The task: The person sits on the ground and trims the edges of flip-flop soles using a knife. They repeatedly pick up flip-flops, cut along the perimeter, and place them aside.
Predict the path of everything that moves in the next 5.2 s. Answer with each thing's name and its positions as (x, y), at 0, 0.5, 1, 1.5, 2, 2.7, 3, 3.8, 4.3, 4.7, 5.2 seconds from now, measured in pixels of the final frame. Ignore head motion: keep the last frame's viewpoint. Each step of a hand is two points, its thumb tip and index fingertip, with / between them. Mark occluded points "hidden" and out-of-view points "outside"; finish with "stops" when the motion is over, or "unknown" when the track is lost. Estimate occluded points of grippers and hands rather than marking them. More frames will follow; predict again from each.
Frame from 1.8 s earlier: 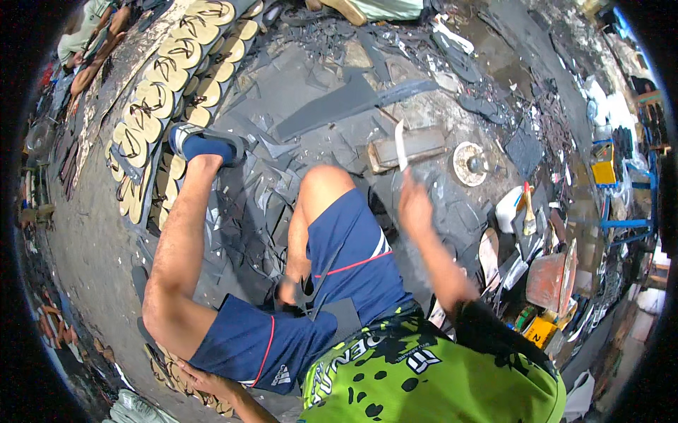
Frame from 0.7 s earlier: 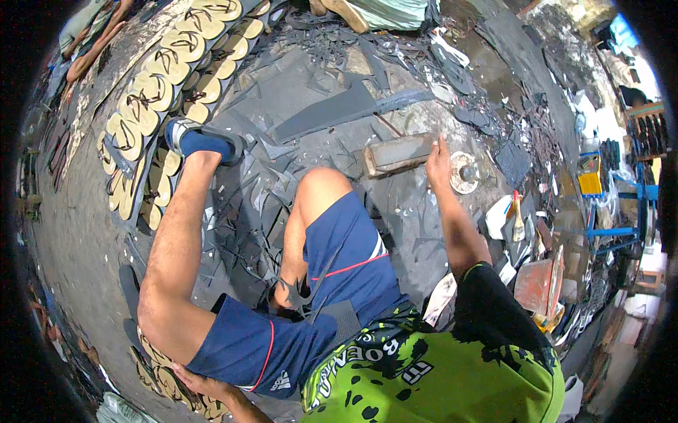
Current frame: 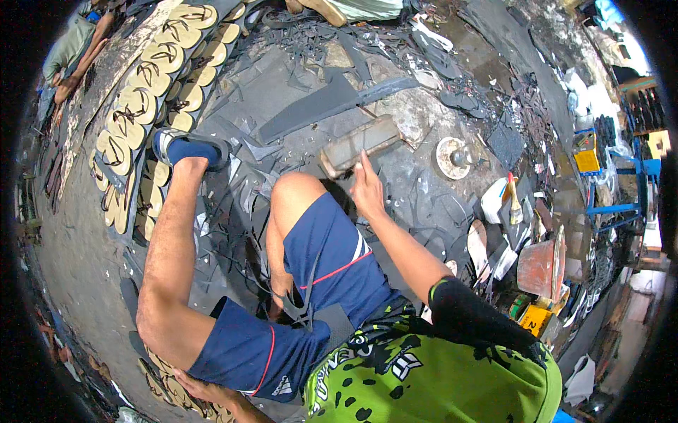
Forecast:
long knife: (363, 151) (357, 152) (383, 122) (360, 150) (375, 133) (377, 136) (367, 154) (386, 124) (368, 155) (361, 160) (377, 126)
rectangular sharpening stone block: (360, 146) (356, 134) stops
left hand: (189, 374)/(173, 366) (195, 370)/(175, 367) (195, 371)/(176, 366) (195, 371)/(176, 369) (195, 374)/(177, 369) (199, 369)/(180, 367) stops
right hand: (362, 168)/(365, 156) (365, 171)/(369, 151) (383, 145)/(386, 130) (368, 166)/(368, 146) (376, 162)/(376, 142) (378, 167)/(380, 147) (373, 176)/(374, 156) (383, 156)/(386, 140) (379, 172)/(380, 157) (374, 174)/(374, 155) (383, 162)/(383, 142)

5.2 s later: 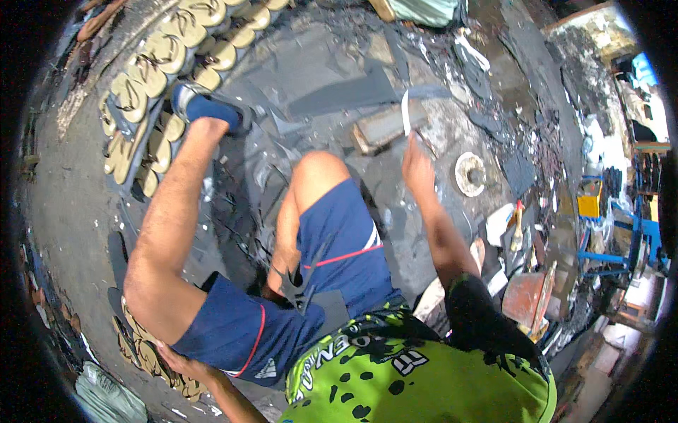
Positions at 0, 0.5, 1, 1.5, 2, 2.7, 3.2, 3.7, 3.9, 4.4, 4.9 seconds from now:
long knife: (408, 129) (411, 124) (439, 118) (410, 136) (390, 154) (445, 140) (373, 140) (326, 316) (328, 321) (286, 298) (205, 298)
gray rubber sheet with a row of tan flip-flops: (169, 51) (169, 51) (169, 51) (169, 51) (169, 51) (200, 22) (188, 24) (251, 250) (254, 248) (264, 220) (276, 210)
tan flip-flop with brown straps: (128, 97) (128, 97) (128, 97) (128, 97) (128, 97) (139, 87) (129, 117) (232, 369) (233, 370) (232, 352) (238, 346)
tan flip-flop with brown straps: hidden hidden hidden hidden hidden (164, 74) (193, 67) (250, 245) (257, 247) (275, 250) (288, 257)
left hand: (179, 340)/(156, 334) (171, 340)/(154, 332) (173, 342)/(155, 336) (171, 342)/(157, 331) (109, 296)/(116, 285) (135, 100)/(142, 105) (143, 129)/(153, 122) (250, 371)/(254, 348) (254, 376)/(259, 355) (267, 377)/(258, 355) (280, 381)/(268, 362)
right hand: (405, 165)/(410, 146) (407, 158)/(411, 141) (438, 135)/(443, 124) (411, 153)/(413, 138) (402, 170)/(403, 157) (431, 158)/(430, 157) (369, 195)/(358, 175) (363, 355)/(355, 333) (360, 350)/(356, 332) (328, 334)/(315, 315) (281, 331)/(264, 313)

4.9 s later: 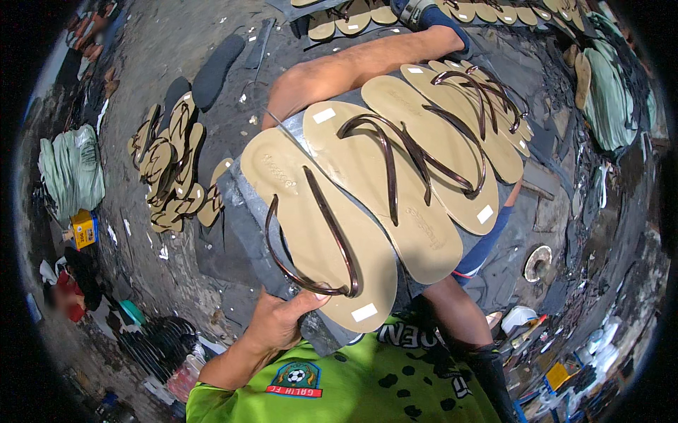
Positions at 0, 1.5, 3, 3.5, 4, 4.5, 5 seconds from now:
long knife: (307, 157) (358, 207) (392, 185) (432, 213) (360, 245) (304, 170) (366, 81)
gray rubber sheet with a row of tan flip-flops: (440, 148) (467, 141) stops
tan flip-flop with brown straps: (318, 227) (327, 274) (318, 209) (388, 204) (339, 224) (331, 229) (329, 242)
tan flip-flop with brown straps: (383, 190) (426, 210) stops
wide gray rubber offcut strip: hidden hidden (337, 130) (426, 136) (384, 193) (380, 195) (385, 183)
left hand: (323, 294)/(321, 266) (305, 212)/(328, 186) (338, 204)/(350, 180) (387, 203)/(404, 184) (354, 278)/(373, 236) (334, 297)/(363, 257) (339, 328)/(354, 281)
right hand: (355, 246)/(351, 217) (406, 257)/(403, 231) (421, 256)/(430, 222) (446, 270)/(467, 248) (417, 298)/(414, 277) (369, 237)/(360, 212) (384, 95)/(386, 88)

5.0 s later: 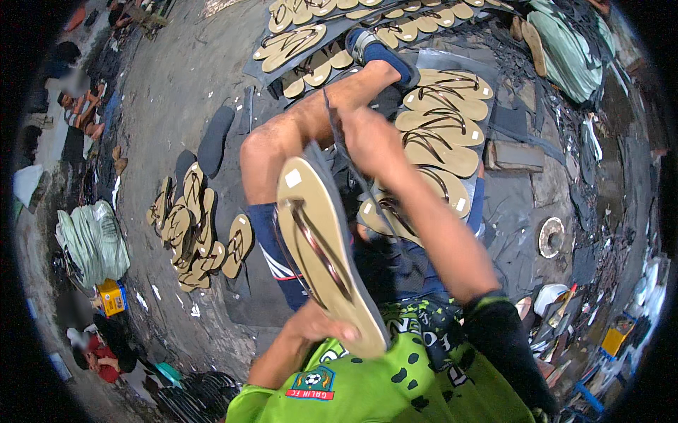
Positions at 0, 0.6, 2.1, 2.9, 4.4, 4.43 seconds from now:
long knife: (334, 122) (365, 194) (305, 208) (369, 244) (347, 238) (346, 237)
tan flip-flop with brown straps: (326, 254) (319, 271) (332, 267) (280, 181) (320, 244) (320, 243)
left hand: (351, 330)/(360, 289) (278, 220)/(295, 206) (335, 235)/(345, 223) (279, 190)/(301, 184) (333, 309)/(345, 279) (336, 309)/(347, 280)
right hand: (350, 129)/(352, 123) (341, 268)/(347, 230) (375, 220)/(346, 199) (410, 276)/(406, 249) (385, 258)/(368, 226) (385, 256)/(369, 225)

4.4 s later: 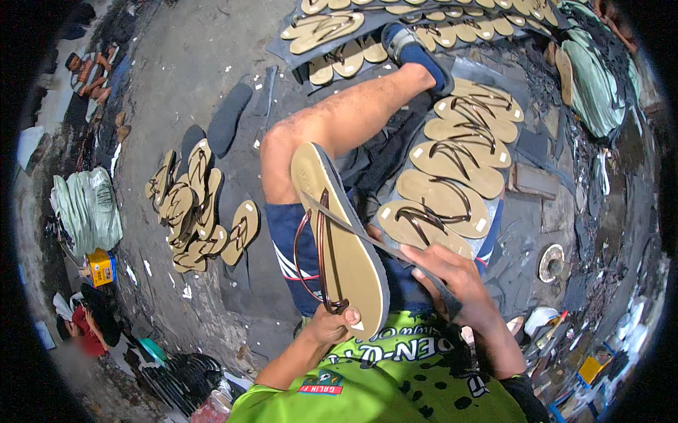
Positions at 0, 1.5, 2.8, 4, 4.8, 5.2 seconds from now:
long knife: (376, 243) (501, 202) hidden (377, 214) (390, 288) (351, 225)
gray rubber sheet with a row of tan flip-flops: (460, 164) (440, 140) (442, 167) (455, 165) stops
tan flip-flop with brown straps: (424, 229) (413, 193) (346, 266) (334, 293) (339, 287) (348, 279)
left hand: (353, 314)/(364, 283) (447, 200)/(454, 196) (384, 299)/(388, 269) (272, 255)/(312, 245) (313, 230)/(342, 224) (344, 240)/(363, 228)
right hand: (413, 267)/(403, 234) (472, 228)/(466, 235) (384, 287)/(383, 261) (360, 270)/(362, 258) (425, 314)/(423, 294) (414, 264)/(398, 232)

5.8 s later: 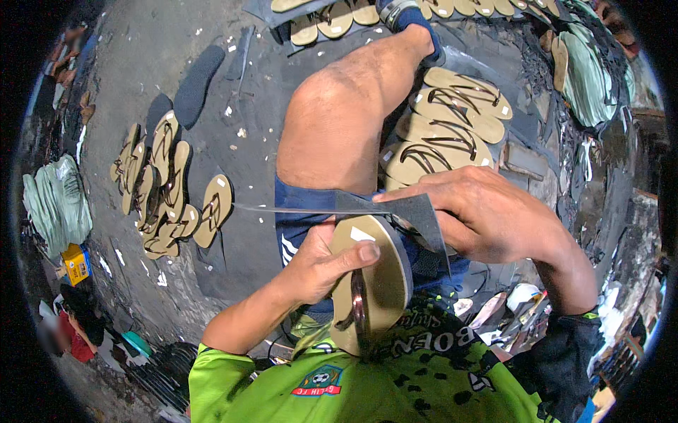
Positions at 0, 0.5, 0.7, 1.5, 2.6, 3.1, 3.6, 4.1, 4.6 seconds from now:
long knife: (334, 211) (374, 186) (418, 214) (381, 230) (323, 108) (453, 129) (401, 205) (370, 218) (342, 204)
tan flip-flop with brown straps: (369, 280) (312, 208) (359, 193) (345, 231) (324, 229) (371, 251) (331, 287) (335, 278) (344, 266)
left hand: (374, 251)/(385, 233) (347, 235)/(381, 210) (379, 220)/(392, 186) (379, 303)/(383, 255) (333, 315)/(345, 297) (374, 334)/(367, 282) (302, 209)/(326, 202) (324, 206)/(346, 200) (356, 232)/(368, 220)
right hand: (433, 220)/(388, 196) (434, 251)/(430, 211) (442, 256)/(464, 238) (443, 283)/(426, 246) (364, 150)/(359, 111) (419, 213)/(404, 193) (404, 269)/(421, 225) (418, 251)/(414, 222) (431, 235)/(396, 196)

